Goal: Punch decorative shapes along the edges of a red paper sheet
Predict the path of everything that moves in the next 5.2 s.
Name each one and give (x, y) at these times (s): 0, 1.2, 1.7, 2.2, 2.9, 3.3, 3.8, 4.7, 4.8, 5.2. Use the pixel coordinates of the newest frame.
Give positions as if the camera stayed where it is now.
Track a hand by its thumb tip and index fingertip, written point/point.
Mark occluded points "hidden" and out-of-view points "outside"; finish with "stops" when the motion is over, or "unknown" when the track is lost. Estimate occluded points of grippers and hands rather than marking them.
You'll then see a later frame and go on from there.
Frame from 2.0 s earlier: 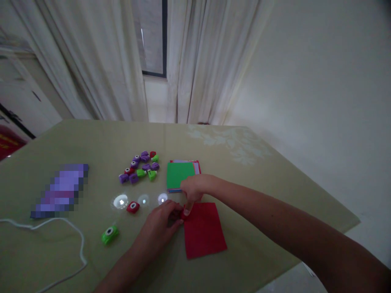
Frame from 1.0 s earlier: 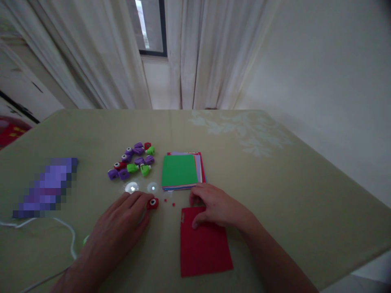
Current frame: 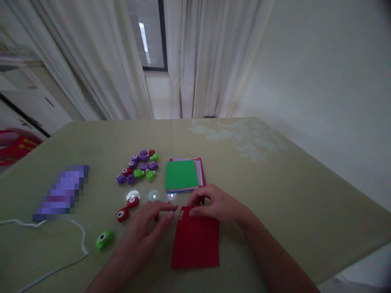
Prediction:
red paper sheet: (197, 237) (196, 194) (200, 188) (204, 199) (205, 208) (205, 209) (204, 209) (200, 211) (200, 212) (202, 219)
green craft punch: (150, 175) (150, 175) (150, 175) (154, 174) (174, 204) (174, 207) (174, 209) (177, 211) (177, 212) (180, 218)
left hand: (170, 210)/(174, 209) (145, 175)/(147, 175) (128, 211)/(134, 208) (151, 181)/(154, 172) (175, 205)/(175, 197) (175, 209)/(178, 199) (179, 215)/(179, 202) (179, 217)/(179, 204) (180, 217)/(180, 205) (184, 218)/(180, 206)
right hand: (188, 216)/(190, 212) (196, 181)/(196, 178) (202, 173)/(202, 173) (203, 181)/(203, 182) (201, 189)/(203, 191) (201, 190)/(203, 192) (201, 192)/(204, 194) (197, 196)/(202, 196) stops

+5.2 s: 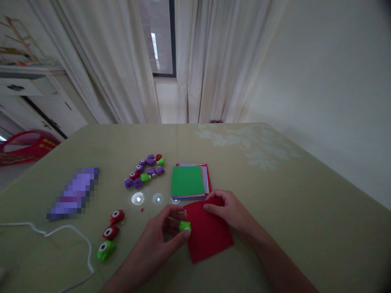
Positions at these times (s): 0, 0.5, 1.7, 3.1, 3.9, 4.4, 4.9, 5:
red paper sheet: (208, 230) (206, 233) (207, 233) (204, 247) stops
left hand: (189, 228)/(186, 213) (185, 229)/(182, 224) (182, 234)/(185, 228) stops
right hand: (202, 206)/(205, 203) (202, 209)/(205, 207) (201, 212)/(206, 210) (186, 227)/(192, 221) (187, 230)/(196, 221) (185, 233)/(193, 222) (187, 231)/(195, 222) (187, 232)/(195, 225)

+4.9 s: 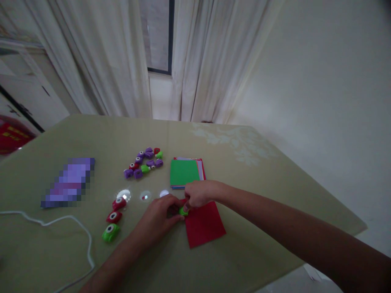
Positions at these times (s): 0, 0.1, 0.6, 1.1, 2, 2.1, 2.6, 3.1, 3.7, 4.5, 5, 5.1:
red paper sheet: (204, 223) (204, 223) (204, 221) (206, 219) (206, 219) (205, 219) (207, 219) (214, 218) (211, 212) (212, 212) (211, 209) (211, 209)
green craft punch: (184, 212) (184, 211) (183, 211) (164, 203) (140, 198) hidden hidden hidden (132, 201) stops
purple craft punch: (128, 173) (128, 173) (128, 173) (128, 173) (128, 173) (129, 175) (132, 181) (162, 188) (178, 200) stops
left hand: (182, 216)/(185, 211) (182, 216)/(185, 211) (180, 216)/(183, 211) (161, 208)/(169, 199) (144, 188)/(143, 182) (142, 182)/(136, 172) (138, 183)/(133, 178) (166, 189)/(165, 181) (181, 204)/(180, 193) (180, 202)/(182, 196) (181, 200)/(182, 193) (181, 200)/(181, 193)
right hand: (186, 214)/(192, 207) (186, 215)/(192, 210) (185, 207)/(191, 203) (191, 210)/(192, 201) (191, 213)/(193, 199) (191, 213)/(193, 200) (195, 206)/(198, 205) (201, 202)/(203, 203) (200, 193)/(204, 197) (198, 193)/(203, 196) stops

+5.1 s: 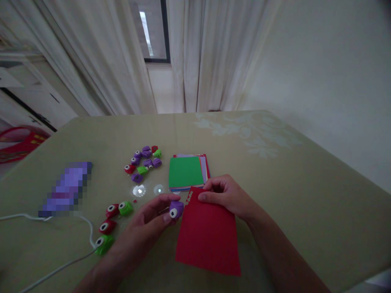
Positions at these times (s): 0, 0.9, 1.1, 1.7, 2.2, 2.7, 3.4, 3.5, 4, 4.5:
red paper sheet: (208, 230) (207, 228) (206, 229) (201, 222) (200, 222) (200, 220) (199, 225) stops
left hand: (174, 211)/(178, 199) (178, 211)/(180, 202) (179, 215)/(181, 205) (180, 217)/(179, 208) (173, 218)/(179, 209) (173, 216)/(180, 207) (176, 219)/(182, 211) stops
right hand: (196, 198)/(205, 199) (194, 199)/(200, 200) (193, 198)/(200, 200) (194, 189)/(198, 181) (204, 250)/(202, 209) (206, 248)/(200, 211) (191, 248)/(182, 209) (189, 244)/(180, 209) (190, 240)/(181, 211) (191, 234)/(182, 212)

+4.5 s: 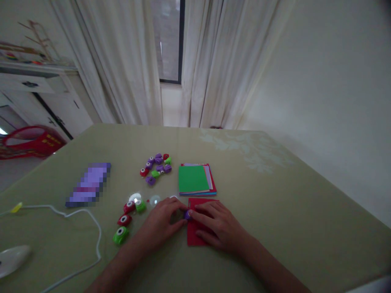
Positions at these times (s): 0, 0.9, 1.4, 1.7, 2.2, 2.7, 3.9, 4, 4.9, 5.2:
purple craft punch: (188, 216) (187, 215) (188, 215) (188, 215) (189, 215) (189, 217) (170, 206) (162, 203) hidden hidden
purple craft punch: (151, 180) (151, 180) (151, 180) (151, 180) (151, 180) (151, 180) (151, 180) (151, 180) (159, 194) (154, 201)
left hand: (183, 220)/(189, 213) (184, 220)/(189, 213) (184, 220)/(190, 214) (184, 219)/(189, 217) (184, 220)/(188, 218) (184, 219)/(189, 216) (169, 210)/(171, 205) (164, 207)/(164, 201) (161, 193)/(160, 190) (169, 197)/(169, 190)
right hand: (197, 234)/(189, 214) (190, 217)/(197, 217) (191, 218)/(200, 216) (193, 217)/(195, 215) (192, 217)/(195, 214) (196, 212)/(198, 212) (198, 232)/(194, 208) (197, 233)/(194, 208) (196, 237)/(193, 209) (196, 236)/(192, 210)

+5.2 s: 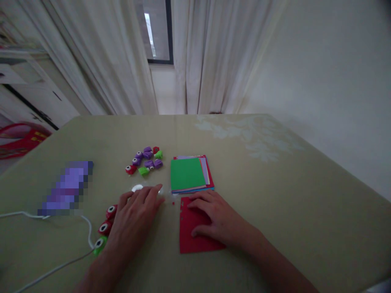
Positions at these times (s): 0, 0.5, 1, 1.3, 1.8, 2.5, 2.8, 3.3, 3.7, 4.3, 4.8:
red paper sheet: (201, 224) (201, 224) (201, 224) (203, 224) (205, 223) (210, 226) (209, 227) (210, 227) (210, 229) (209, 226) (206, 228)
purple craft punch: (144, 201) (136, 218) (168, 222) (172, 217) (173, 216) (173, 214) (174, 216) (175, 219) (174, 220) (176, 223) (180, 226)
left hand: (158, 197)/(160, 188) (139, 222)/(145, 209) (170, 226)/(177, 219) (171, 222)/(177, 217) (172, 222)/(179, 217) (170, 218)/(175, 205) (170, 221)/(175, 207) (169, 223)/(179, 211) (169, 225)/(179, 213) (170, 228)/(181, 216) (175, 229)/(185, 219)
right hand: (190, 239)/(187, 208) (190, 237)/(187, 209) (190, 235)/(187, 206) (203, 218)/(203, 194) (210, 217)/(211, 205) (210, 209)/(208, 204) (209, 210)/(206, 204) (209, 209)/(206, 205) (209, 212)/(204, 205) stops

